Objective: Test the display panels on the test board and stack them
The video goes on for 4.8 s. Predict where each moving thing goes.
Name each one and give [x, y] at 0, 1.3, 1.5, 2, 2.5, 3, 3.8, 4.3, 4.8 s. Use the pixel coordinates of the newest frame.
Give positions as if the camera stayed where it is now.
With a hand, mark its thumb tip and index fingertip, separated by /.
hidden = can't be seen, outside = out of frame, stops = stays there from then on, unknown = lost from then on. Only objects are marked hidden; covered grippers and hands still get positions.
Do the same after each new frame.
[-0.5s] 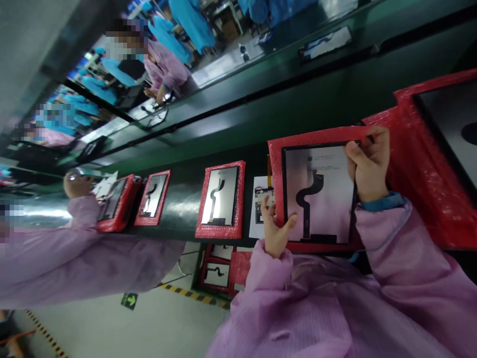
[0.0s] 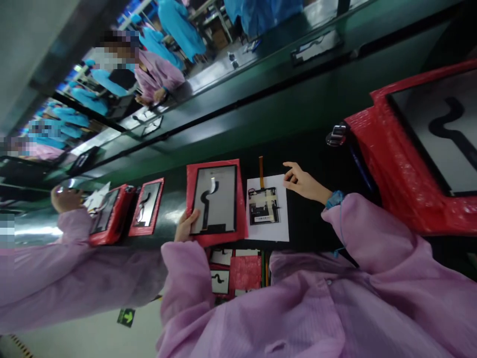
display panel with black flex cable: [446, 131] [464, 168] [426, 174] [314, 199] [317, 195] stops
red bubble-wrap sleeve: [441, 136] [470, 171] [427, 180] [314, 202] [318, 198] stops
orange test ribbon cable: [262, 172] [262, 172] [262, 172] [262, 172] [262, 172] [269, 165] [258, 168] [265, 166] [269, 171]
left hand: [202, 207]/[198, 210] [446, 189]/[416, 183] [401, 198]/[377, 185] [302, 213]/[296, 206] [277, 189]/[276, 184] [262, 177]/[259, 164] [258, 161]/[262, 165] [266, 163]/[270, 169] [271, 170]/[273, 172]
right hand: [282, 184]/[282, 165] [420, 240]/[396, 234] [435, 245]/[446, 227] [347, 225]/[339, 213] [338, 164]/[339, 145] [333, 142]/[328, 124] [326, 140]/[318, 128] [326, 141]/[317, 126] [303, 198]/[306, 170]

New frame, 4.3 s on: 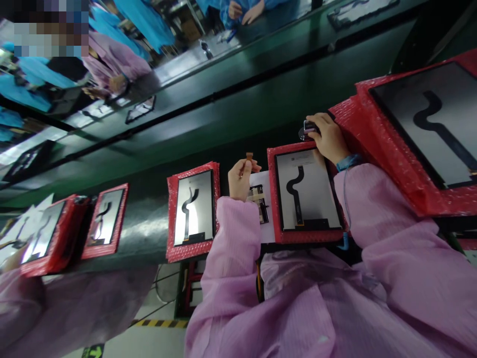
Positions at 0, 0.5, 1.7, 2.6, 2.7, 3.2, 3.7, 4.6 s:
orange test ribbon cable: [250, 162] [254, 167] [261, 175] [268, 185] [268, 185] [269, 185] [270, 189] [258, 185]
left hand: [250, 158]/[255, 165] [256, 166]/[259, 168] [263, 174]/[266, 179] [271, 185]/[270, 190] [271, 185]/[270, 191] [272, 187]/[271, 192] [276, 191]/[274, 193] [268, 218]/[265, 207]
right hand: [312, 133]/[302, 118] [292, 194]/[294, 164] [289, 189]/[284, 160] [279, 187]/[279, 193] [279, 187]/[279, 193] [277, 188]/[277, 195] [278, 192]/[279, 197] [299, 171]/[293, 165]

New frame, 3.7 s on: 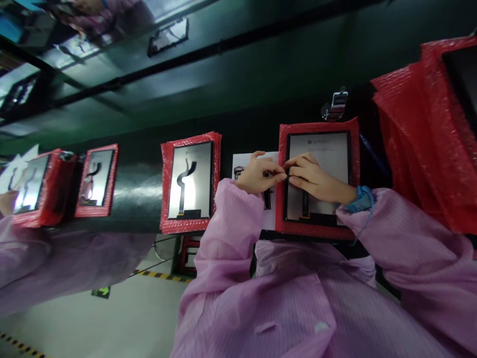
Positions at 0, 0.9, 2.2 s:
display panel with black flex cable: [318, 180] [318, 180] [281, 177]
orange test ribbon cable: [277, 173] [265, 167] hidden
left hand: [285, 176]/[282, 179] [271, 204]/[269, 192] [264, 173]/[275, 156]
right hand: [288, 179]/[288, 185] [320, 158]/[312, 149] [306, 228]/[300, 188]

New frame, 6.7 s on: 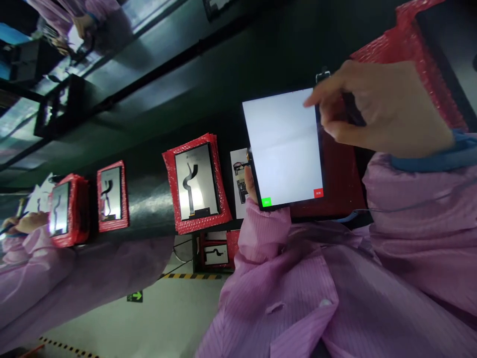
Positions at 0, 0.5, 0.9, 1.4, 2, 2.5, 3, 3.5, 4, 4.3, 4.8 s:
display panel with black flex cable: hidden [285, 147] [294, 149] [317, 145] [332, 148] [332, 148] [333, 151] [343, 144] [312, 158] stops
orange test ribbon cable: hidden hidden [260, 146] [260, 146] [260, 146] [260, 146] [260, 146] [260, 146] [260, 146] [263, 142] [263, 164]
clear protective film: [291, 144] [347, 149] [302, 140] hidden hidden hidden hidden hidden hidden hidden hidden
right hand: [326, 123]/[309, 112] [362, 91]/[366, 96] [316, 102]/[316, 89] [345, 77]/[321, 46] [357, 78]/[329, 64] [356, 79]/[325, 67] [331, 114]/[345, 55] [371, 115]/[360, 86] [307, 131]/[312, 130] [278, 158]/[286, 157] [277, 167]/[276, 168]

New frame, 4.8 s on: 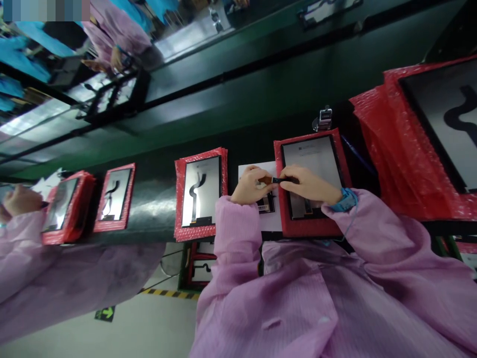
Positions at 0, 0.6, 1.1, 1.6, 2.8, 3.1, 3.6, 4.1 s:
display panel with black flex cable: [312, 178] [312, 178] [312, 178] [312, 179] [276, 185] [197, 186] [200, 189] [200, 189]
red bubble-wrap sleeve: [312, 184] [312, 184] [312, 184] [311, 185] [276, 190] [199, 193] stops
orange test ribbon cable: [268, 180] [271, 180] [272, 180] [254, 157] stops
left hand: [278, 184]/[270, 183] [274, 184]/[272, 189] [274, 183]/[272, 190] [279, 189]/[257, 169] [251, 202]/[247, 198] [186, 197]/[177, 204] [213, 203]/[213, 199] [338, 215]/[343, 219]
right hand: [281, 184]/[280, 185] [280, 186]/[283, 188] [278, 183]/[285, 187] [318, 135]/[321, 134] [315, 130]/[316, 128] [297, 154]/[297, 153] [303, 167]/[297, 163] [457, 200]/[465, 188]

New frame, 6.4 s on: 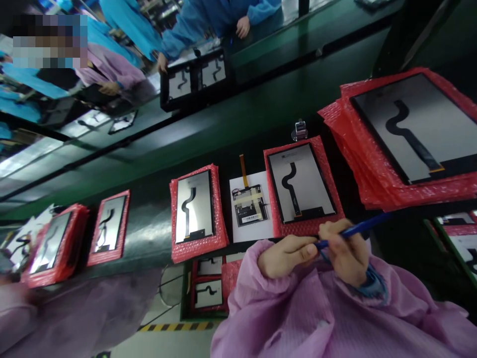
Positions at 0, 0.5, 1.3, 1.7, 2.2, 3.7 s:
blue pen: [354, 230] [331, 209] [368, 210] [362, 212] [323, 195] outside
left hand: [317, 253]/[301, 268] [290, 211]/[291, 216] [283, 208]/[282, 206] [281, 201]/[282, 203] [283, 205]/[285, 206] [282, 210]/[286, 210]
right hand: [344, 226]/[342, 237] [305, 201]/[304, 203] [342, 205]/[339, 203] [336, 206]/[334, 202] [303, 197]/[313, 205] [451, 138]/[471, 150]

